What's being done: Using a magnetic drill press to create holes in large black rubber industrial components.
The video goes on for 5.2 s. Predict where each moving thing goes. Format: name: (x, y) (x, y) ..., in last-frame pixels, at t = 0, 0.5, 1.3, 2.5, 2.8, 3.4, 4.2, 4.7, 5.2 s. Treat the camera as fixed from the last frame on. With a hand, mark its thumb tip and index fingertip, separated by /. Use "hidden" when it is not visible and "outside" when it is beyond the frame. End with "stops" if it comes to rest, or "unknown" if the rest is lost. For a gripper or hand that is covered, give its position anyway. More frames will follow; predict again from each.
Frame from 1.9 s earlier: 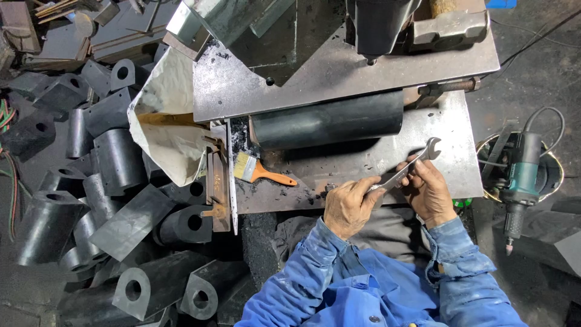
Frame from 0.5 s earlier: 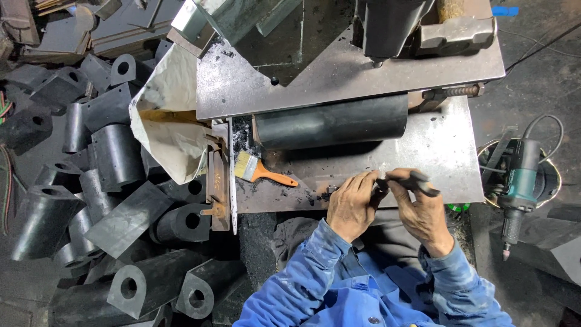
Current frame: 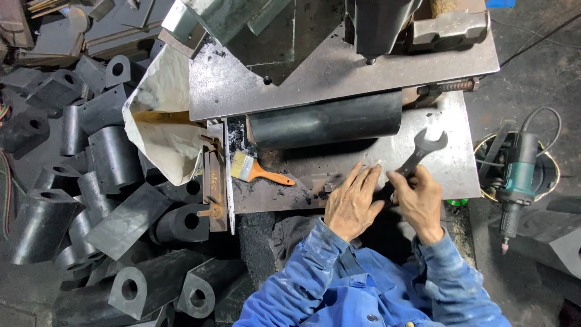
double open-ended steel wrench: (409, 165) (414, 171) (414, 165) (411, 165) (411, 168) (416, 173) (410, 172) (403, 172) (395, 170)
left hand: (381, 205)/(376, 166) (397, 210)/(381, 171) (343, 64)/(337, 49) (332, 47)/(331, 40) (336, 46)/(329, 51) (319, 40)/(318, 29) (317, 40)/(319, 29) (323, 40)/(320, 48) (336, 51)/(338, 44)
right hand: (391, 175)/(398, 176) (418, 165)/(413, 167) (409, 162)/(408, 155) (408, 163)/(405, 158) (409, 165)/(406, 160) (407, 169)/(408, 161) (399, 169)/(400, 161) (394, 172)/(395, 163) (383, 166)/(384, 160)

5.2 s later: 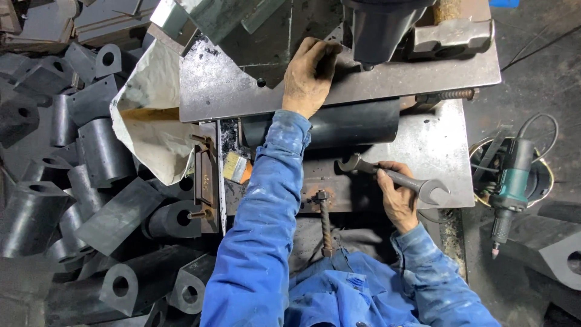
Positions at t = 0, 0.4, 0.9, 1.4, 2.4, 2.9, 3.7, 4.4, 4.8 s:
double open-ended steel wrench: (392, 176) (389, 176) (386, 178) (386, 178) (385, 178) (387, 180) (379, 170) (375, 163) (379, 164)
left hand: (334, 55)/(337, 48) (347, 63)/(346, 58) (354, 61)/(354, 54) (359, 68)/(360, 61) (356, 76)/(354, 70) (359, 73)/(358, 66) (343, 35)/(337, 31) (341, 34)/(343, 26) (317, 34)/(317, 25)
right hand: (380, 173)/(381, 166) (377, 174)/(379, 167) (375, 176)/(378, 169) (374, 176)/(376, 169) (373, 176)/(375, 169) (376, 177)/(378, 171) (370, 170)/(373, 165) (365, 164)/(372, 163) (368, 165)/(373, 161)

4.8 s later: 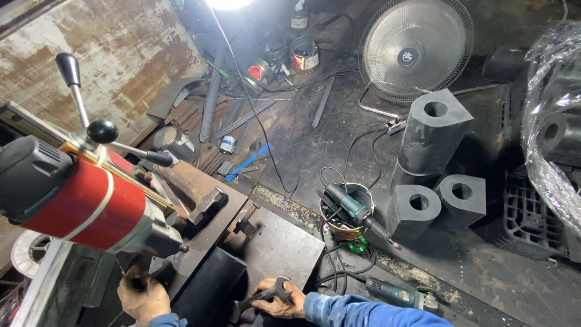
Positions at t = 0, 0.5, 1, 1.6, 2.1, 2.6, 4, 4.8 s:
left hand: (145, 277)/(140, 273) (141, 268)/(138, 279) (141, 264)/(144, 276) (167, 266)/(159, 259) (172, 268)/(169, 263) (176, 264)/(174, 262) (175, 264)/(170, 262) (170, 264)/(166, 260)

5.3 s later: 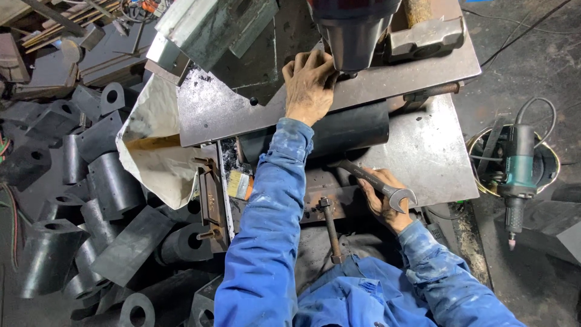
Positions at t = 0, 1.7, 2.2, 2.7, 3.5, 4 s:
double open-ended steel wrench: (375, 181) (365, 180) (370, 170) (376, 160) (371, 170) (370, 171)
left hand: (337, 74)/(340, 69) (333, 71)/(329, 56) (329, 30)/(327, 23) (340, 51)/(332, 32) (317, 45)/(315, 39) (319, 45)/(322, 35)

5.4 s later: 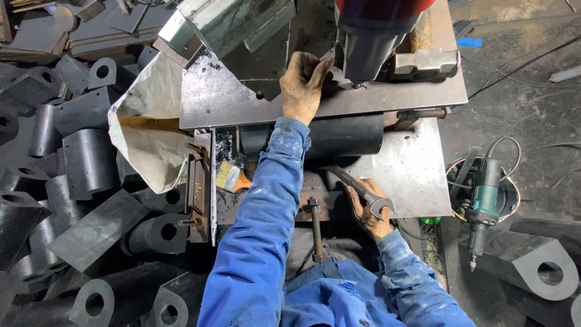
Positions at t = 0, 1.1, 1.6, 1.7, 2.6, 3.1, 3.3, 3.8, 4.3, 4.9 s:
left hand: (327, 60)/(320, 65) (354, 99)/(353, 96) (353, 100)/(345, 98) (353, 100)/(345, 99) (344, 102)/(343, 92) (343, 88)/(337, 82) (329, 80)/(324, 77) (301, 72)/(307, 59) (324, 66)/(327, 59) (343, 84)/(340, 79)

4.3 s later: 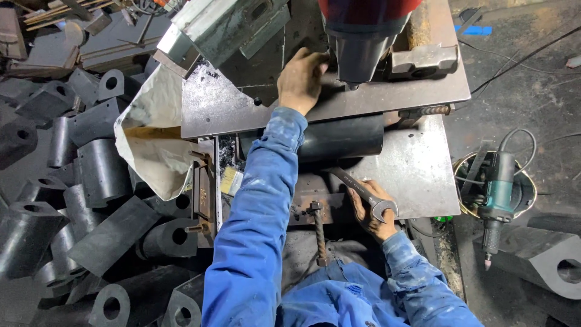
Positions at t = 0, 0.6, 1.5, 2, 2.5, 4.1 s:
double open-ended steel wrench: (361, 189) (363, 190) (364, 189) (364, 189) (364, 189) (377, 175)
left hand: (322, 65)/(325, 58) (342, 83)/(338, 78) (349, 82)/(346, 78) (325, 65)/(326, 62) (318, 66)/(318, 57) (299, 63)/(301, 70)
right hand: (353, 189)/(353, 184) (354, 189)/(354, 185) (353, 189)/(354, 186) (353, 188)/(354, 186) (354, 187)/(354, 185) (362, 176)/(355, 182)

